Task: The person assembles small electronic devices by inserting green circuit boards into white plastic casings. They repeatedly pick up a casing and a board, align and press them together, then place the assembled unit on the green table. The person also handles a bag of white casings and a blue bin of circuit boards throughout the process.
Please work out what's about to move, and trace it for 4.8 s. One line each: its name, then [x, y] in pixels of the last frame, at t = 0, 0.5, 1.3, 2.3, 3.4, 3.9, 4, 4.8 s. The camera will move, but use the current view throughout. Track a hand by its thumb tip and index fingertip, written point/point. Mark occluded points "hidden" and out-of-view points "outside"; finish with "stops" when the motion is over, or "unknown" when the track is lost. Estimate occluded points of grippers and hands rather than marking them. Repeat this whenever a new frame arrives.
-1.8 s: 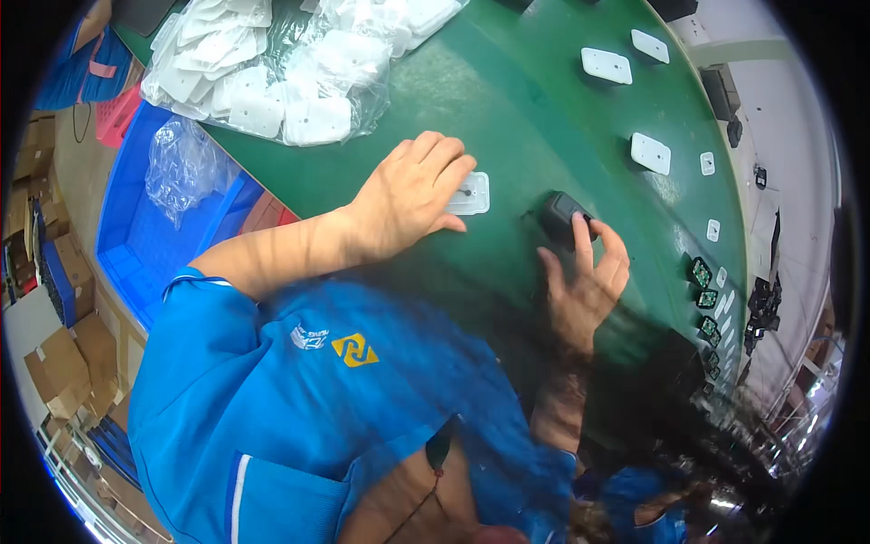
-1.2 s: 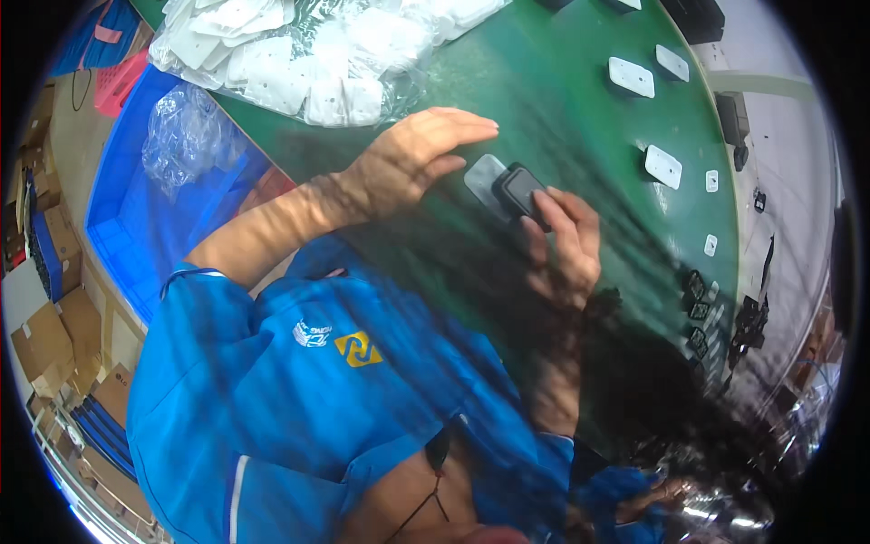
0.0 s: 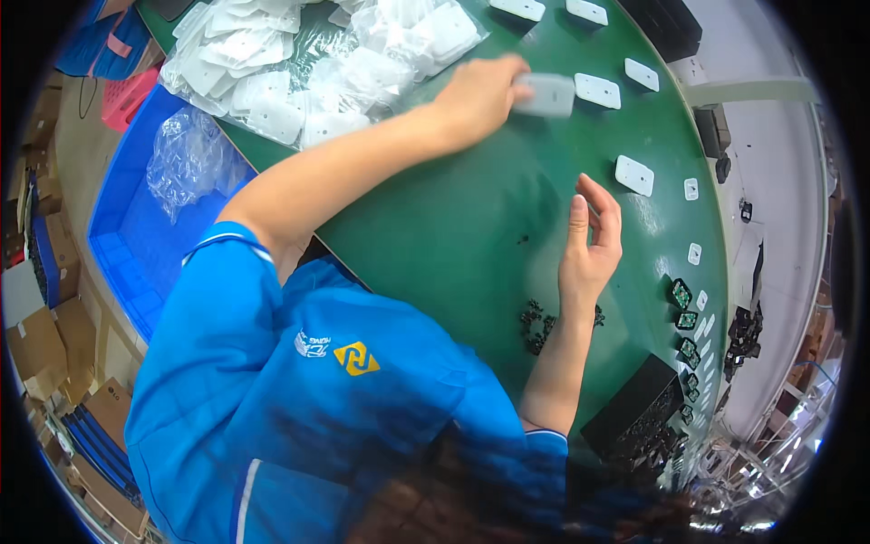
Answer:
white plastic cover: [545, 95] [533, 39] stops
black housing with circuit board: [541, 112] [536, 84] [526, 48] stops
clear bag of white covers: [306, 65] [306, 65] [301, 58] [309, 64] [313, 83] stops
small black button pin: hidden hidden hidden hidden hidden [505, 151] [503, 159] [546, 271]
left hand: [528, 93]/[519, 76] [512, 34]/[495, 23] [265, 52]/[281, 30] outside [201, 1]/[208, 1] [367, 129]/[371, 72] [394, 123]/[389, 63] [491, 246]/[527, 228]
right hand: [574, 198]/[580, 180] [538, 241]/[545, 229] [529, 237]/[539, 232] [490, 174]/[489, 174] [512, 145]/[519, 141] [505, 154]/[509, 154] [506, 168]/[512, 162] [545, 279]/[578, 261]

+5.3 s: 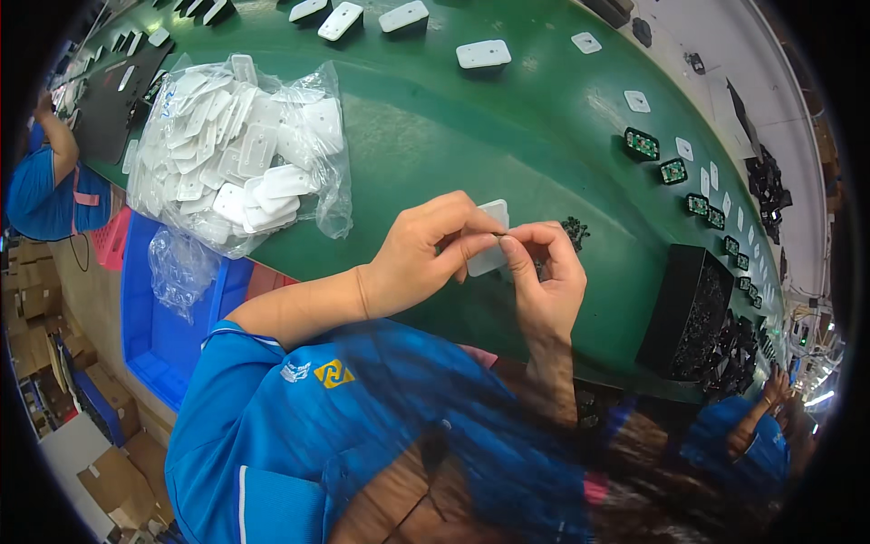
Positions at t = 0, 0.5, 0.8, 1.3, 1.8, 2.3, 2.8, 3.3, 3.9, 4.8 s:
white plastic cover: [488, 237] [477, 216] [480, 216] [466, 216] [469, 232] [465, 240] [463, 240] [437, 182] [439, 187] hidden
small black button pin: [499, 235] [475, 219] [473, 219] [461, 222] [460, 226] [459, 231] [457, 235] [437, 174] [440, 179] hidden
black housing with circuit board: [642, 143] [642, 143] [642, 143] [642, 143] [642, 143] [642, 143] [642, 143] [632, 131] [538, 156] [436, 168]
left hand: [484, 242]/[495, 235] [462, 223]/[464, 212] [462, 226]/[461, 223] [453, 220]/[447, 216] [461, 230]/[448, 231] [456, 239]/[442, 242] [442, 231]/[451, 228] [433, 149]/[433, 147] [431, 216]/[427, 170] [414, 177]/[441, 154]
right hand: [503, 240]/[510, 237] [483, 230]/[492, 232] [477, 231]/[488, 238] [486, 236]/[510, 223] [470, 235]/[484, 222] [462, 246]/[470, 230] [463, 241]/[476, 230] [634, 147]/[644, 119] [550, 158]/[561, 152] [468, 195]/[464, 157]

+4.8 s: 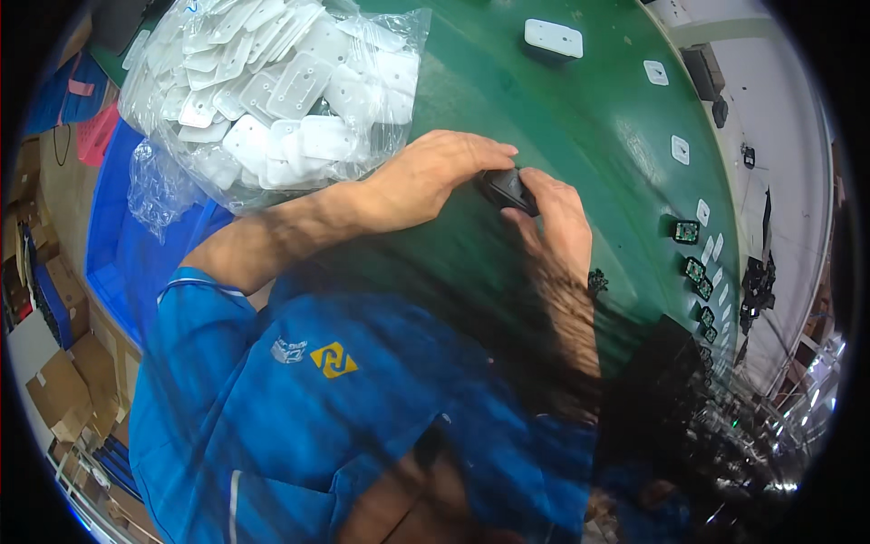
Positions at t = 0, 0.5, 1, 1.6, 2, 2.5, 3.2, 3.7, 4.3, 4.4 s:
white plastic cover: hidden hidden [531, 148] [578, 95] [590, 85] stops
black housing with circuit board: [508, 189] [512, 190] [532, 125] [559, 111] [577, 101] stops
white plastic cover: hidden hidden hidden hidden hidden hidden [388, 175] [528, 278] [550, 256] [551, 259]
small black button pin: hidden hidden hidden hidden hidden hidden [555, 254] [545, 282] [553, 266] [553, 261]
left hand: [467, 173]/[506, 163] [467, 196]/[503, 172] [507, 126]/[498, 112] [555, 72]/[537, 66] [572, 105]/[566, 72] [282, 99]/[281, 76] [384, 160]/[412, 138] [530, 283]/[540, 275] [530, 259]/[541, 239] [531, 260]/[535, 249]
right hand: [514, 210]/[526, 174] [514, 207]/[522, 172] [592, 170]/[589, 158] [635, 265]/[634, 256] [524, 273]/[537, 262] [529, 261]/[533, 257] [560, 258]/[562, 257] [546, 283]/[548, 283] [549, 277]/[555, 279] [548, 272]/[554, 275]

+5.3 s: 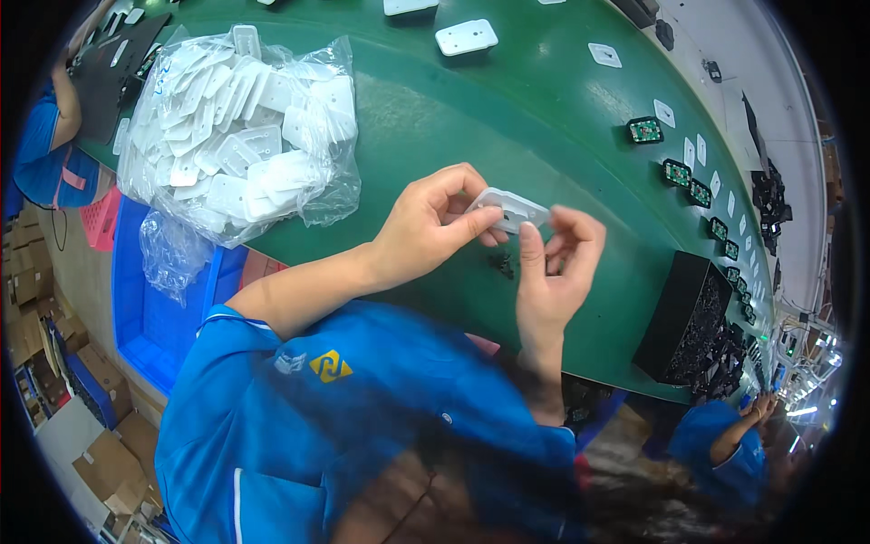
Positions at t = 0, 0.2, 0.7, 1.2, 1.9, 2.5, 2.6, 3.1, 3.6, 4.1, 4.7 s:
white plastic cover: [510, 212] [511, 219] [495, 197] [482, 174] [488, 162] stops
small black button pin: [507, 215] [502, 207] [491, 191] [483, 164] stops
black housing with circuit board: [644, 131] [644, 131] [644, 131] [632, 132] [538, 223] [529, 245] [530, 236] [529, 235] [527, 234] [527, 240] [566, 270]
left hand: [496, 214]/[492, 211] [499, 218]/[490, 214] [470, 172]/[485, 168] [481, 148]/[485, 143] [523, 212]/[543, 183] [523, 254]/[543, 198] [520, 246]/[540, 191] [518, 244]/[539, 187] [518, 252]/[539, 187] [515, 249]/[537, 192] [537, 274]/[558, 228]
right hand: [520, 226]/[545, 215] [507, 228]/[522, 216] [522, 203]/[529, 188] [640, 110]/[643, 124] [536, 222]/[551, 197] [538, 239]/[556, 226] [535, 241]/[551, 228] [538, 237]/[552, 225] [544, 238]/[554, 231] [553, 246]/[567, 222] [538, 289]/[591, 252]

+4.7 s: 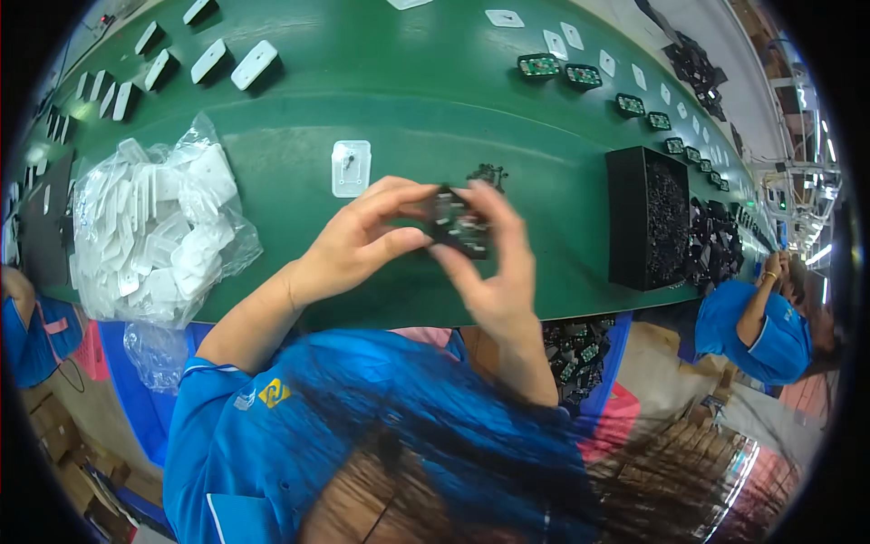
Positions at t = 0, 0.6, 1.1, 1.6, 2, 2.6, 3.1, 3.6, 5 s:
white plastic cover: [351, 167] [355, 158] [352, 154] [329, 152] [340, 153] [340, 153] [333, 156] hidden [307, 58]
small black button pin: [349, 160] [352, 157] [354, 154] [327, 149] [332, 150] [332, 152] [331, 154] hidden hidden
black housing with circuit board: [459, 222] [604, 218] [601, 228] stops
black housing with circuit board: hidden hidden hidden hidden [578, 358] [474, 290] [381, 146] [341, 150] [317, 72]
left hand: [420, 239]/[431, 186] [365, 186]/[346, 130] [335, 182]/[338, 127] [306, 168]/[316, 122] [316, 153]/[325, 108] [486, 301]/[492, 261] [324, 187]/[314, 135] [296, 181]/[310, 139] [294, 59]/[292, 64]
right hand: [437, 252]/[471, 193] [588, 199]/[625, 183] [507, 114]/[518, 97] [614, 353]/[614, 358] [551, 356]/[567, 352] [467, 328]/[495, 302] [386, 167]/[384, 123] [348, 163]/[332, 129] [687, 272]/[682, 261]

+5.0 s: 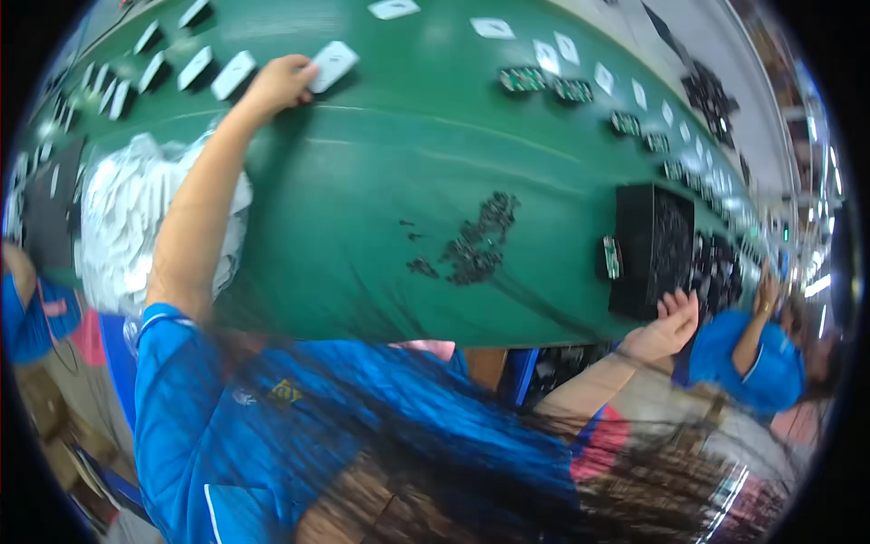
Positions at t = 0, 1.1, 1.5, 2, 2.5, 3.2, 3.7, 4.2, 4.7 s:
white plastic cover: [330, 65] [283, 51] stops
black housing with circuit board: [340, 80] hidden hidden hidden hidden hidden [293, 56] stops
white plastic cover: hidden outside [326, 2] outside hidden hidden outside outside outside
black housing with circuit board: [522, 80] [490, 90] [465, 78] outside [313, 4] [319, 2] [283, 8] [280, 2] outside
black housing with circuit board: [572, 90] [572, 90] [572, 90] [572, 90] [572, 90] [572, 90] [572, 90] [536, 105] [528, 141]
left hand: [318, 65]/[314, 70] [308, 3]/outside [314, 15]/outside outside [274, 23]/[304, 2] [297, 23]/[303, 6] outside/[268, 10] outside [349, 39]/[360, 19]
right hand: [692, 304]/[688, 292] [480, 85]/[485, 79] [466, 92]/[465, 56] outside [324, 9]/outside [317, 5]/outside [517, 19]/[515, 16] [545, 103]/[558, 101] [532, 155]/[538, 128]

